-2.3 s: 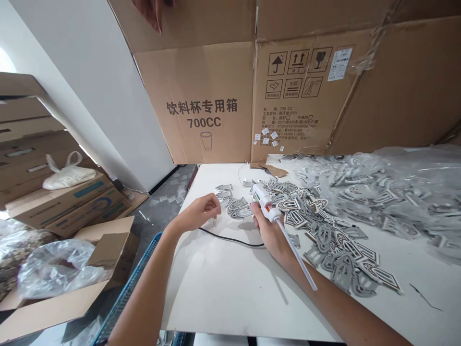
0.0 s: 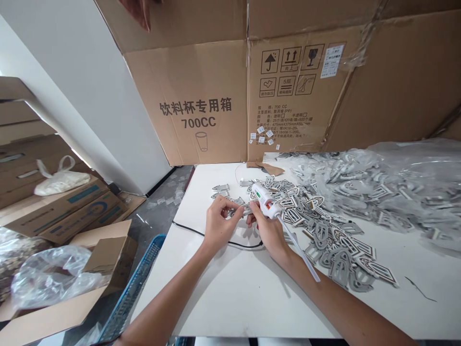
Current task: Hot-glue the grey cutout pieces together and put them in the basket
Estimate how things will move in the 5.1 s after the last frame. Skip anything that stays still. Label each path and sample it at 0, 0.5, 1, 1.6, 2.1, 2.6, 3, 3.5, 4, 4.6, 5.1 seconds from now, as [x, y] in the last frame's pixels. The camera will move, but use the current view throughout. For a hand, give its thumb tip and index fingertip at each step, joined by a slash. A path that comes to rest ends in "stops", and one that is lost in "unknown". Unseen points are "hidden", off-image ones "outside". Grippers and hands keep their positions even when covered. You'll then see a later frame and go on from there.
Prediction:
white hot glue gun: [264, 201] [265, 200] [253, 209] [252, 211] [253, 211] [253, 211] [253, 211] [254, 210] [255, 210] [245, 218] [245, 219]
grey cutout piece: [243, 210] [240, 207] [225, 195] [228, 195] [230, 194] [230, 193] [228, 192] [226, 191] [215, 193] [219, 194] [221, 195]
left hand: [242, 208]/[239, 213] [245, 206]/[241, 206] [228, 195]/[225, 193] [232, 196]/[229, 193] [233, 196]/[230, 193] [233, 196]/[231, 193] [231, 195]/[227, 193] [226, 196]/[224, 193] [221, 192]/[215, 188] [225, 193]/[218, 191] [227, 195]/[220, 192]
right hand: [251, 202]/[249, 213] [250, 201]/[250, 210] [241, 209]/[240, 221] [239, 212]/[243, 227] [241, 211]/[247, 231] [242, 211]/[248, 232] [241, 210]/[243, 225] [242, 210]/[243, 226] [244, 210]/[243, 222] [237, 218]/[241, 230] [240, 221]/[247, 231]

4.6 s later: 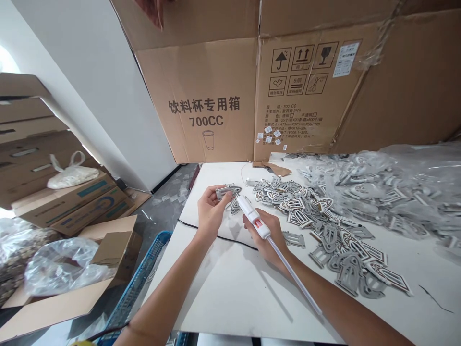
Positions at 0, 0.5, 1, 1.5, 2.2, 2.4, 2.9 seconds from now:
white hot glue gun: [253, 217] [252, 218] [252, 218] [252, 218] [279, 202] [280, 200] [276, 201]
grey cutout piece: [227, 192] [227, 193] [230, 192] [228, 193] [246, 212] [256, 224] [256, 221]
left hand: [234, 191]/[226, 189] [235, 193]/[228, 190] [236, 192]/[228, 190] [234, 193]/[227, 191] [251, 219]/[248, 208] [257, 224]/[254, 212] [248, 215]/[248, 210]
right hand: [244, 217]/[248, 229] [248, 220]/[254, 230] [248, 220]/[256, 232] [246, 220]/[256, 233] [266, 203]/[265, 212] stops

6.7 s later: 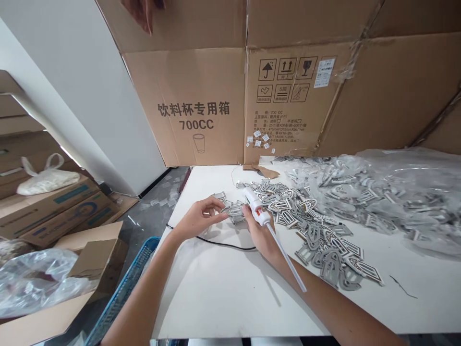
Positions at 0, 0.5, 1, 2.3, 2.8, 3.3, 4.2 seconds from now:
white hot glue gun: [256, 206] [256, 206] [256, 206] hidden [245, 212] [246, 214] [249, 213]
grey cutout piece: [233, 209] [234, 210] [234, 210] [235, 212] [220, 197] [223, 198] [225, 198]
left hand: [226, 214]/[221, 212] [211, 231]/[204, 229] [223, 214]/[222, 215] [238, 206]/[234, 209] [222, 198]/[221, 195] [225, 199]/[224, 197] [227, 199]/[226, 197]

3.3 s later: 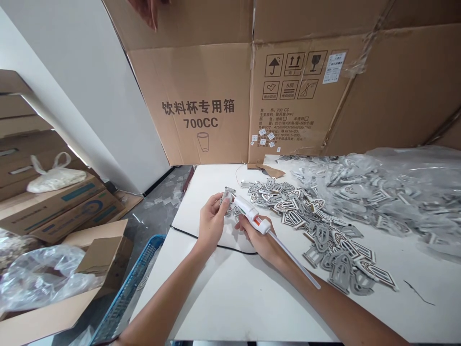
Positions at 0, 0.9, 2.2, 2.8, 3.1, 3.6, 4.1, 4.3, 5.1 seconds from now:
white hot glue gun: [252, 213] [255, 213] hidden [248, 220] [247, 222] [247, 222] [248, 222] [260, 213] [267, 211]
grey cutout piece: [228, 197] [230, 197] [219, 197] [221, 198] [221, 198] [223, 198] [221, 200] [214, 201] [242, 217]
left hand: [231, 198]/[230, 196] [234, 199]/[232, 196] [225, 197]/[219, 189] [228, 197]/[223, 191] [228, 197]/[223, 192] [228, 197]/[223, 192] [224, 199]/[223, 193] [223, 201]/[217, 194] [245, 220]/[239, 213]

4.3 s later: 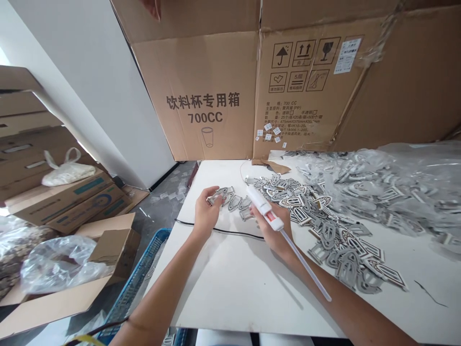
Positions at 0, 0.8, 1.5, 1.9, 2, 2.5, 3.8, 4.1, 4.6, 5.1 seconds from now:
white hot glue gun: [264, 208] [272, 206] [262, 213] [259, 216] [262, 215] [263, 221] [270, 208] [271, 203] [270, 205] [266, 207]
grey cutout piece: [218, 195] [246, 211] [247, 210] hidden hidden hidden hidden hidden hidden hidden
glued grey cutout bunch: hidden [223, 188] [206, 176] hidden hidden hidden hidden hidden hidden hidden
left hand: [227, 195]/[221, 188] [249, 215]/[243, 207] [208, 170]/[205, 172] unknown
right hand: [253, 207]/[252, 216] [261, 204]/[260, 215] [261, 212]/[260, 218] [262, 218]/[258, 221] [261, 218]/[258, 222] [256, 219]/[254, 226] [252, 207]/[259, 218] stops

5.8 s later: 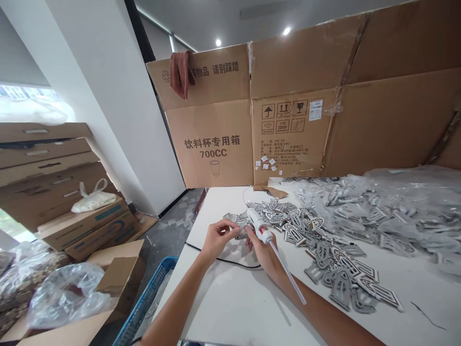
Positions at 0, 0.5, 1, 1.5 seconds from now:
right hand: [247, 226]/[250, 238] [246, 224]/[244, 225] [246, 225]/[243, 226] [247, 225]/[249, 241]

